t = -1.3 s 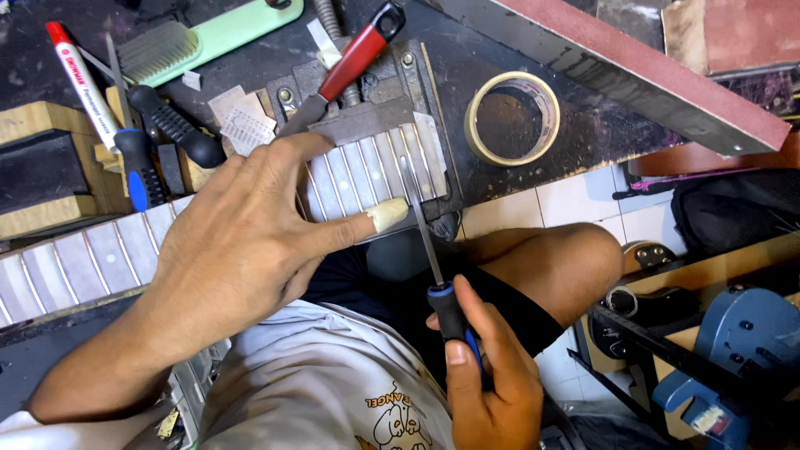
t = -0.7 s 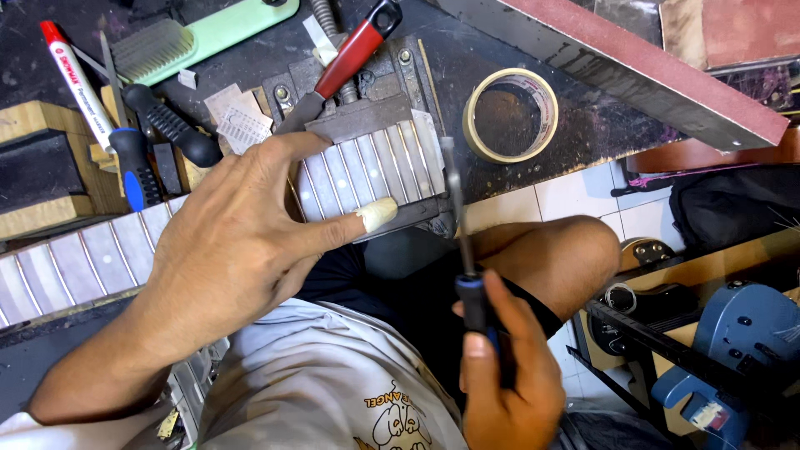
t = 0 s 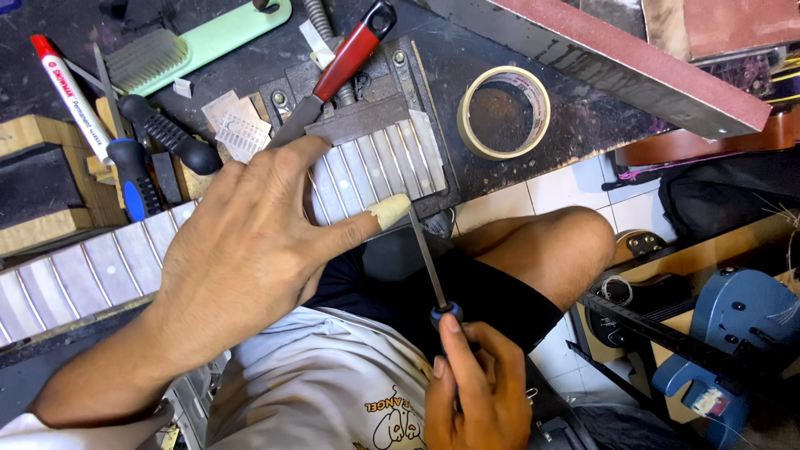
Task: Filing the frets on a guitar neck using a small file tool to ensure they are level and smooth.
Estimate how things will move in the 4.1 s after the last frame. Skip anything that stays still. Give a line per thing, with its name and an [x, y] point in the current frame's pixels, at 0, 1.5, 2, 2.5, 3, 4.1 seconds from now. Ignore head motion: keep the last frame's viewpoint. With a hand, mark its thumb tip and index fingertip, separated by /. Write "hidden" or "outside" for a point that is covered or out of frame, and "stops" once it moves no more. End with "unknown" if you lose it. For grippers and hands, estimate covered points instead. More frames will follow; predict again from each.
small file with blue and black handle: [444, 306] [437, 292] [444, 297] [434, 288] [434, 269] [434, 274]
left hand: [313, 228]/[383, 206] [318, 221]/[395, 199] [317, 214]/[399, 194] [324, 224]/[386, 202] [325, 216]/[400, 189] [319, 227]/[389, 200]
right hand: [449, 357]/[451, 318] [448, 348]/[452, 308] [451, 350]/[450, 309] [443, 343]/[445, 303] [450, 328]/[453, 276] [445, 329]/[448, 279]

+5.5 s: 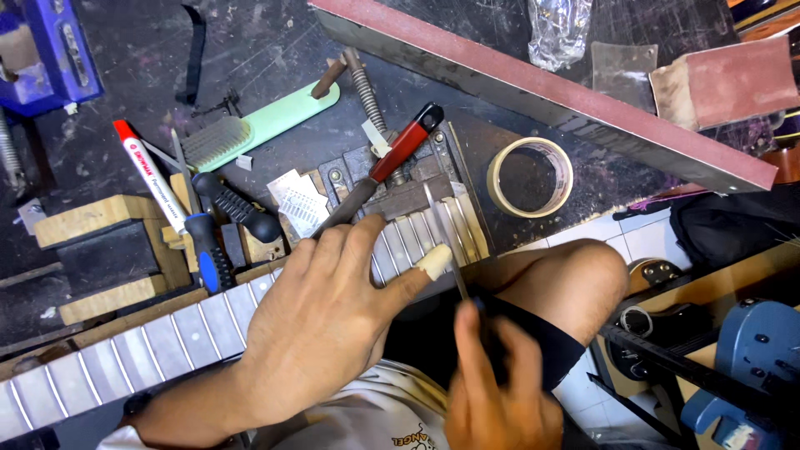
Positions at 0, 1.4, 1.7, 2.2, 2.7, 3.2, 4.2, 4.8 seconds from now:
small file with blue and black handle: [464, 294] [474, 326] [488, 346] [483, 347] [489, 355] [482, 344] [478, 337] [476, 331]
left hand: [384, 301]/[433, 261] [378, 303]/[422, 274] [372, 309]/[427, 272] [373, 307]/[437, 266] [376, 303]/[436, 262] [390, 296]/[436, 248] [377, 305]/[427, 275] [398, 294]/[428, 258]
right hand: [478, 354]/[464, 310] [487, 379]/[492, 338] [498, 397]/[502, 361] [493, 393]/[495, 360] [496, 401]/[503, 369] [496, 403]/[495, 358] [486, 389]/[488, 347] [499, 396]/[482, 344]

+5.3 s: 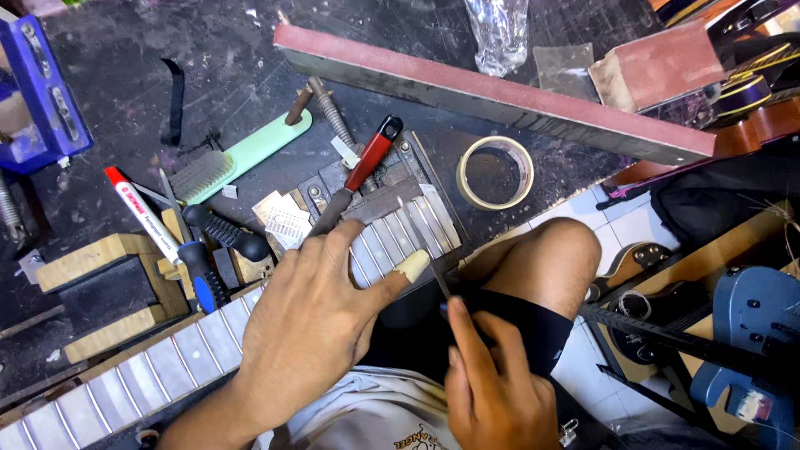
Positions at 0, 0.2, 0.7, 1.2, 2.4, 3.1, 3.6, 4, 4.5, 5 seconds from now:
small file with blue and black handle: [446, 295] [469, 338] [473, 341] [458, 320] [459, 323] [449, 306] [476, 341] [471, 332] [463, 326] [437, 270]
left hand: [377, 295]/[414, 264] [362, 299]/[412, 270] [363, 301]/[417, 260] [359, 302]/[417, 261] [373, 286]/[413, 251] [380, 284]/[415, 261] [362, 288]/[425, 257] [366, 288]/[421, 251] [386, 284]/[410, 259] [385, 286]/[405, 251]
right hand: [459, 346]/[457, 303] [482, 382]/[480, 347] [487, 388]/[484, 350] [473, 367]/[471, 326] [479, 369]/[474, 329] [464, 357]/[460, 309] [497, 387]/[490, 347] [491, 379]/[489, 330] [481, 379]/[476, 330] [449, 328]/[439, 273]

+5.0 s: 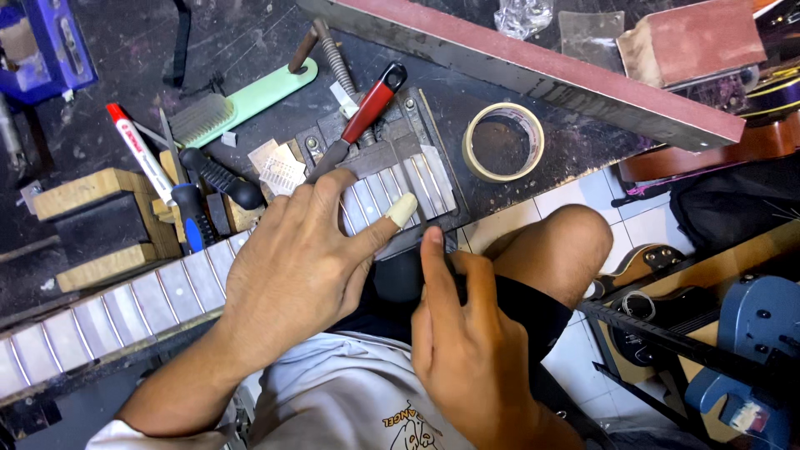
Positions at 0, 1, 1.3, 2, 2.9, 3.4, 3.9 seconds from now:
small file with blue and black handle: [429, 234] [428, 242] [420, 221] [452, 275] [456, 279] [462, 297] [458, 291]
left hand: [374, 244]/[398, 211] [370, 238]/[399, 189] [373, 237]/[396, 186] [399, 241]/[372, 157] [390, 236]/[405, 186] [380, 232]/[397, 218] [380, 232]/[403, 213]
right hand: [436, 294]/[431, 236] [443, 320]/[433, 252] [413, 301]/[422, 226] [484, 333]/[474, 275] [480, 335]/[461, 282] [490, 350]/[469, 296] [491, 339]/[475, 288]

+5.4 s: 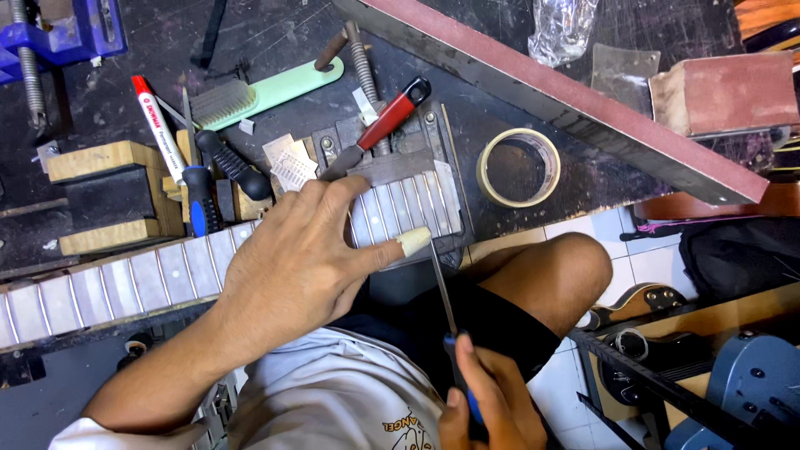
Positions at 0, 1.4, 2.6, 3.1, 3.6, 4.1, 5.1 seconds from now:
small file with blue and black handle: [452, 329] [441, 275] [448, 291] [448, 282] [442, 260] [432, 236] [451, 288]
left hand: [370, 257]/[415, 234] [365, 258]/[399, 245] [382, 251]/[412, 200] [379, 253]/[407, 205] [378, 245]/[411, 200] [379, 247]/[404, 204] [371, 255]/[414, 255]
right hand: [462, 387]/[461, 338] [458, 339]/[457, 279] [462, 360]/[462, 293] [470, 344]/[465, 283] [467, 320]/[461, 263] [451, 299]/[446, 231] [467, 352]/[474, 292]

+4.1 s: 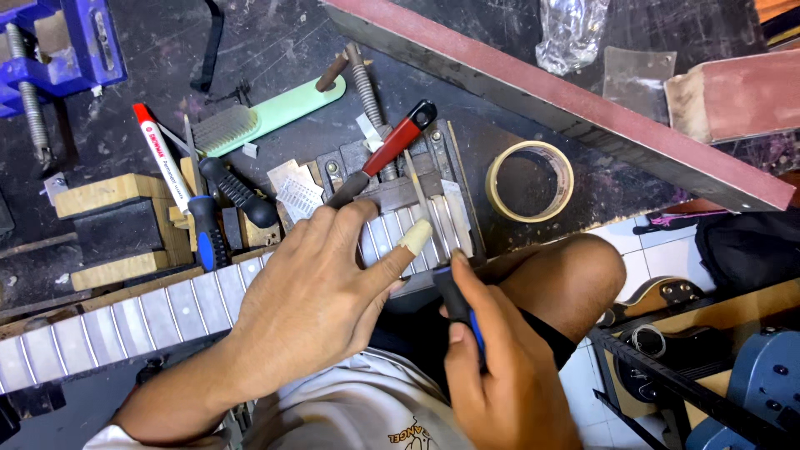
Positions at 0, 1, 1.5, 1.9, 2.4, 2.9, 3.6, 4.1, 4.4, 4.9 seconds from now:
small file with blue and black handle: [442, 262] [464, 313] [461, 339] [464, 335] [464, 332] [463, 347] [462, 298] [468, 325] [463, 330] [467, 358]
left hand: [389, 276]/[413, 232] [381, 286]/[425, 285] [388, 282]/[429, 273] [376, 276]/[431, 266] [379, 282]/[401, 286] [370, 283]/[425, 271] [385, 279]/[424, 262] [376, 276]/[420, 272] [382, 278]/[427, 271] [369, 280]/[427, 268]
right hand: [465, 328]/[457, 258] [483, 380]/[488, 317] [477, 400]/[478, 337] [481, 396]/[481, 335] [487, 398]/[476, 340] [468, 397]/[475, 356] [469, 356]/[480, 305] [492, 388]/[496, 325] [494, 389]/[488, 331] [479, 418]/[480, 372]

